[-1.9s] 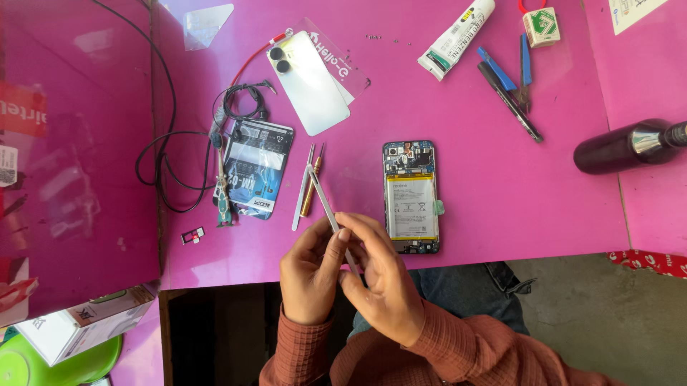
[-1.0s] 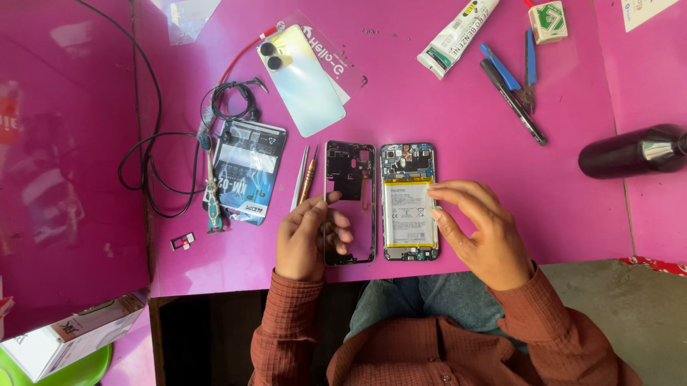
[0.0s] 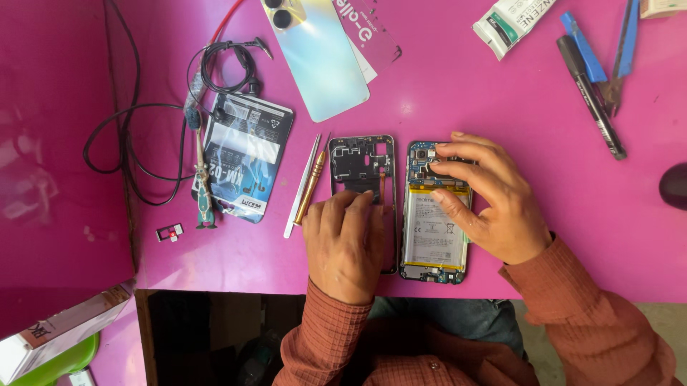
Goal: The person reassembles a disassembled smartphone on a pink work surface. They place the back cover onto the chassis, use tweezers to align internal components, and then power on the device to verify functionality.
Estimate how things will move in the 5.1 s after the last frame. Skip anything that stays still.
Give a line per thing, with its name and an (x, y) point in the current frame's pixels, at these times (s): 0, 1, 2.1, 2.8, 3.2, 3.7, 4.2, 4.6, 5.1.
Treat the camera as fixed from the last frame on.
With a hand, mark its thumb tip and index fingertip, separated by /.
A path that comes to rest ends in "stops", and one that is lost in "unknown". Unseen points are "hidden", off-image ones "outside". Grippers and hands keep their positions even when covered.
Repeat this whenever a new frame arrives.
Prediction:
phone mid-frame housing: (363, 191) (363, 191) (363, 191) (363, 191) (363, 191) (363, 191) (363, 191) (365, 171) (378, 177)
phone chassis with battery: (436, 211) (440, 206) (437, 208) (440, 205) (441, 207) (436, 204) (415, 214) (414, 216) (416, 220)
left hand: (376, 208)/(368, 191) (391, 164)/(386, 159) (407, 186)/(399, 156) (413, 184)/(417, 151) (420, 188)/(422, 150) (426, 186)/(429, 149) (329, 173)/(330, 145) (325, 212)/(305, 193) (324, 216)/(317, 212)
right hand: (436, 194)/(437, 167) (430, 196)/(433, 166) (426, 196)/(434, 156) (426, 202)/(437, 162) (445, 254)/(437, 172) (444, 257)/(434, 179) (432, 259)/(431, 184) (435, 253)/(440, 179) (437, 253)/(446, 170)

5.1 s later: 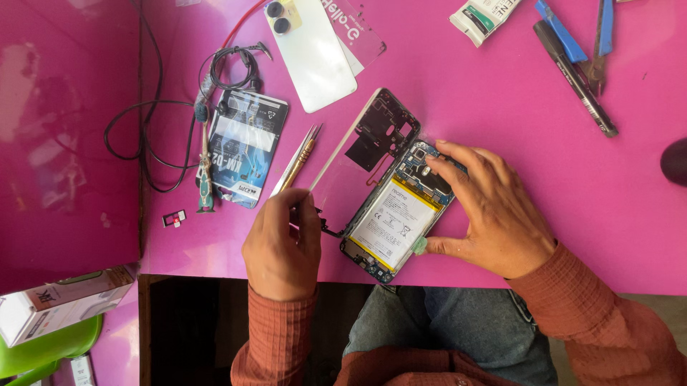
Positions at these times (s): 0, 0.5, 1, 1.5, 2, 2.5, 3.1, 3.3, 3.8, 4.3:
phone mid-frame housing: (361, 163) (408, 204) (412, 204) (421, 203) (428, 205) (480, 194) (466, 189) (454, 193) (437, 189) (434, 208)
left hand: (309, 202)/(302, 197) (386, 287)/(386, 267) (389, 263)/(366, 244) (381, 272)/(330, 235) (350, 250)/(345, 235) (356, 240)/(350, 231) (347, 148)/(338, 153) (338, 117)/(342, 104) (412, 298)/(331, 217) (408, 276)/(348, 222)
right hand: (429, 248)/(433, 159) (464, 205)/(446, 141) (458, 197)/(443, 159) (461, 189)/(448, 151) (473, 170)/(461, 134) (529, 148)/(501, 122) (524, 145)/(506, 124) (522, 148)/(499, 118) (509, 142)/(486, 115) (475, 196)/(471, 145)

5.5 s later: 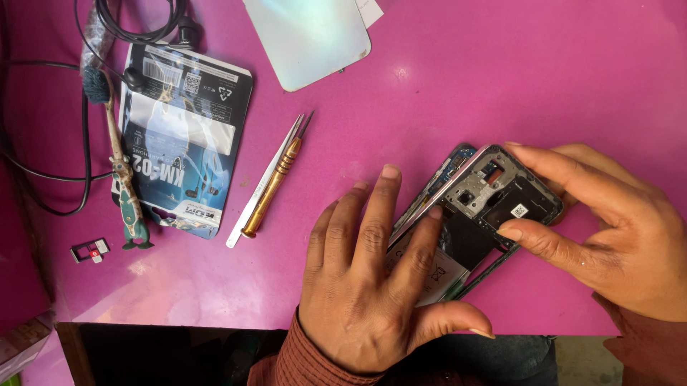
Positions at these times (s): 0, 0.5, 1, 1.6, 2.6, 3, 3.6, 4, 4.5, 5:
left hand: (492, 322)/(428, 208) (489, 320)/(433, 214) (485, 309)/(422, 208) (489, 310)/(425, 207) (487, 304)/(426, 206) (487, 307)/(426, 209) (488, 308)/(431, 205) (485, 304)/(427, 210) (485, 292)/(424, 212) (488, 291)/(426, 206)
right hand: (510, 234)/(511, 146) (506, 235)/(513, 148) (506, 232)/(514, 147) (510, 234)/(515, 152) (508, 235)/(514, 157) (511, 235)/(515, 157) (513, 238)/(514, 158) (512, 240)/(512, 160) (511, 236)/(514, 160) (509, 234)/(518, 156)

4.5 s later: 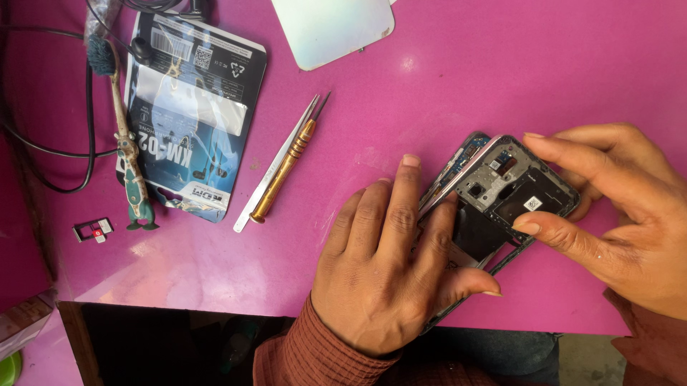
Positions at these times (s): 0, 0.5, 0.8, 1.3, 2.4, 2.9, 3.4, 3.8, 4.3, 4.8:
phone mid-frame housing: (476, 224) (477, 222) (477, 222) (480, 220) (482, 218) (481, 219) (487, 217) (486, 215) (479, 217) (479, 215)
left hand: (500, 282)/(438, 198) (503, 280)/(441, 192) (496, 268)/(440, 188) (498, 273)/(426, 199) (505, 309)/(453, 197) (498, 293)/(441, 190) (498, 290)/(440, 186) (499, 287)/(438, 184) (501, 293)/(435, 188) (496, 270)/(431, 183)
right hand: (525, 224)/(533, 144) (523, 222)/(538, 140) (523, 220)/(537, 138) (525, 220)/(533, 140) (525, 214)/(542, 136) (529, 215)/(535, 141) (543, 209)/(554, 132) (541, 206)/(554, 128) (533, 210)/(542, 133) (532, 207)/(539, 129)

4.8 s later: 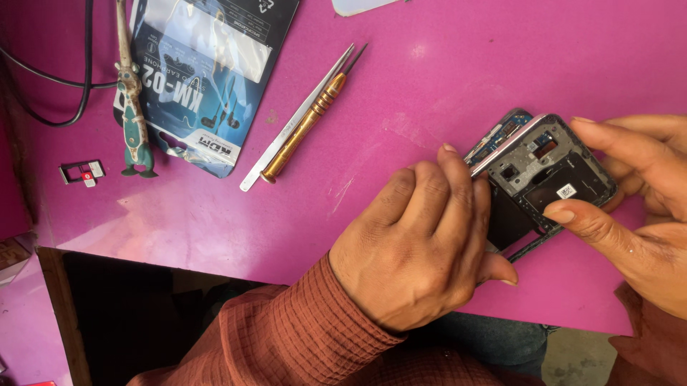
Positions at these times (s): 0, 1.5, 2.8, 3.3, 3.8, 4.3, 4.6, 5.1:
phone mid-frame housing: (506, 206) (470, 213) (474, 217) (472, 221) (475, 221) (471, 218) (475, 216) (481, 212)
steel tweezers: (296, 118) (296, 118) (302, 173) (284, 302) (362, 194) (353, 196) (357, 196) (358, 190)
left hand: (526, 262)/(468, 164) (277, 159)/(262, 92) (305, 269)/(303, 201) (258, 298)/(249, 295) (367, 202)/(367, 184) (361, 213)/(372, 187) (368, 213)/(378, 191) (368, 213)/(376, 190)
right hand: (556, 205)/(578, 125) (536, 198)/(557, 124) (533, 204)/(552, 126) (533, 211)/(550, 134) (537, 206)/(561, 134) (532, 205)/(554, 135) (536, 206)/(561, 134) (543, 207)/(571, 127)

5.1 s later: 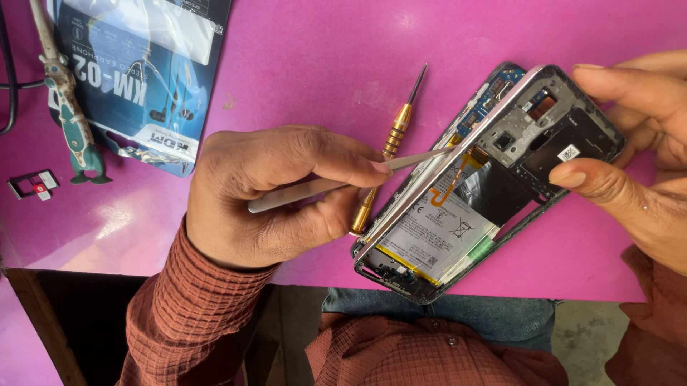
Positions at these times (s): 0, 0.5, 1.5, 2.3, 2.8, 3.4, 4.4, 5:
phone mid-frame housing: (488, 184) (488, 180) (483, 183) (470, 197) (467, 191) (468, 202) (415, 192) (428, 138)
phone chassis with battery: (460, 188) (460, 188) (460, 188) (460, 188) (460, 188) (460, 188) (469, 206) (469, 210)
steel tweezers: (346, 180) (344, 172) (341, 168) (348, 174) (349, 169) (352, 120) stops
left hand: (361, 206)/(368, 176) (359, 193)/(368, 167) (356, 197)/(369, 162) (355, 195)/(362, 177) (348, 201)/(360, 165) (377, 224)/(332, 142) (404, 350)/(386, 198) (348, 179)/(352, 121)
right hand: (561, 172)/(590, 74) (555, 171)/(583, 76) (508, 274)/(550, 173) (505, 242)/(523, 112) (510, 241)/(503, 105) (523, 251)/(519, 113) (535, 215)/(556, 111) (535, 189)/(553, 101)

